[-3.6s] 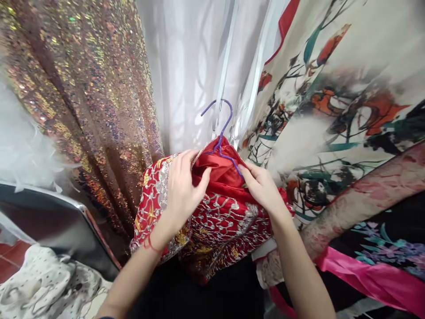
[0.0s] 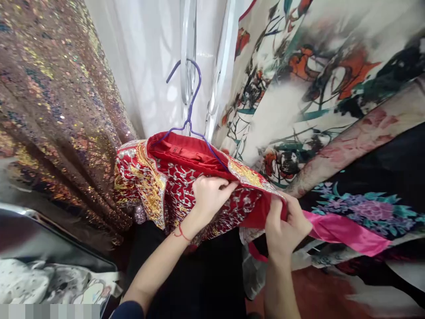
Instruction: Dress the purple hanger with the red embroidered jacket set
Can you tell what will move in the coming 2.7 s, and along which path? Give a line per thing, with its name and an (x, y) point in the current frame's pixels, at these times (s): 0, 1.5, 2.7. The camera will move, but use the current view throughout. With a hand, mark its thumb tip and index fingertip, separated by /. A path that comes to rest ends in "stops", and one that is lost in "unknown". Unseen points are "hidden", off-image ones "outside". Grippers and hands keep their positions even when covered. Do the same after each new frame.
red embroidered jacket: (199, 173) (208, 185) (191, 188)
left hand: (234, 180)/(225, 194) (206, 174)/(208, 168) (179, 198)/(178, 199)
right hand: (276, 195)/(270, 194) (262, 169)/(273, 180) (234, 192)/(253, 191)

